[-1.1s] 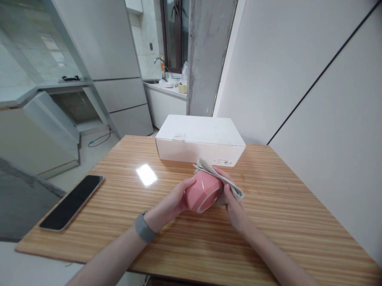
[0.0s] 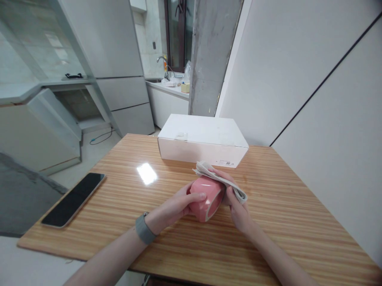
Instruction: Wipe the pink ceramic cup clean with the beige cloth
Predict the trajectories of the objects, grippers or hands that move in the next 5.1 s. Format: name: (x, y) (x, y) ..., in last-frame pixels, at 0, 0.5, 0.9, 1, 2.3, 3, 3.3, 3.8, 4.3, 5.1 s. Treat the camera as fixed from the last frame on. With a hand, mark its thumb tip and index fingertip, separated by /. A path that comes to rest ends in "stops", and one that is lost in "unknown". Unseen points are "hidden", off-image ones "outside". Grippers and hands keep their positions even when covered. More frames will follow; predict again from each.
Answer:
left hand: (206, 195)/(209, 186) (207, 205)/(212, 186) (209, 200)/(211, 188) (208, 198)/(213, 190) (207, 196)/(212, 190) (207, 199)/(209, 184) (199, 184)/(210, 190) (204, 189)/(212, 193) (199, 183)/(213, 193) (198, 181)/(210, 199)
right hand: (227, 184)/(216, 172) (225, 174)/(215, 171) (230, 177)/(219, 173) (230, 180)/(219, 175) (228, 179)/(217, 172) (233, 180)/(223, 173) (228, 182)/(218, 172) (229, 178)/(218, 172) (223, 183)/(213, 175) unknown

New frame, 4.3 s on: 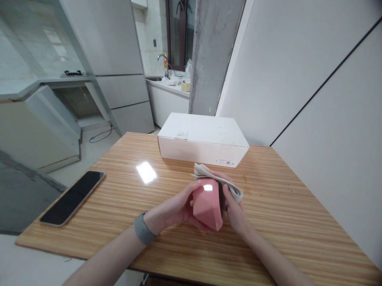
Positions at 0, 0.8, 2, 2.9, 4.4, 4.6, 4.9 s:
pink ceramic cup: (207, 203) (206, 198) (209, 194) (213, 191) (195, 176) (194, 174) (207, 184)
beige cloth: (221, 181) hidden (227, 183) (228, 176) (212, 190) (219, 187) (228, 184)
left hand: (199, 182)/(213, 193) (198, 180)/(210, 198) (205, 190)/(210, 182) (215, 209)/(205, 177) (196, 175)/(201, 168) (195, 175)/(196, 167) (215, 207)/(196, 164)

